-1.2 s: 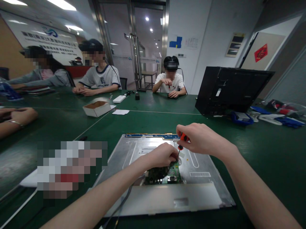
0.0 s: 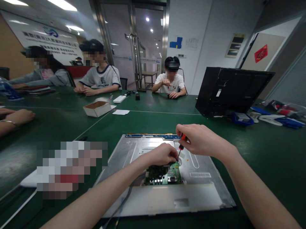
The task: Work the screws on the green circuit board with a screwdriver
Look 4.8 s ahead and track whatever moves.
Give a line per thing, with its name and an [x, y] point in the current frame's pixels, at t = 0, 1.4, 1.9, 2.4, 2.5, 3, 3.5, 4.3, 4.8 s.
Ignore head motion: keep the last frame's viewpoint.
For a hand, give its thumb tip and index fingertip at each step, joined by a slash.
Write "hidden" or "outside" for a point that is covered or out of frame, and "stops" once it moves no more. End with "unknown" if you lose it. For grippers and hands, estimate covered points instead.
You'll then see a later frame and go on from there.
right hand: [182, 141]/[180, 138] [183, 142]/[178, 138] [182, 142]/[176, 137] [181, 143]/[177, 138] [179, 142]/[178, 137] [179, 143]/[182, 140] [180, 142]/[179, 140] [178, 142]/[177, 138] [175, 139]/[181, 140]

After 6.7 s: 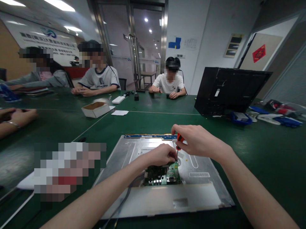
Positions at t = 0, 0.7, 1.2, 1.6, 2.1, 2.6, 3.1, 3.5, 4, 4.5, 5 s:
right hand: [179, 141]/[174, 137] [179, 144]/[174, 139] [177, 141]/[180, 138] [179, 145]/[179, 137] [181, 147]/[176, 135] [180, 145]/[175, 137] stops

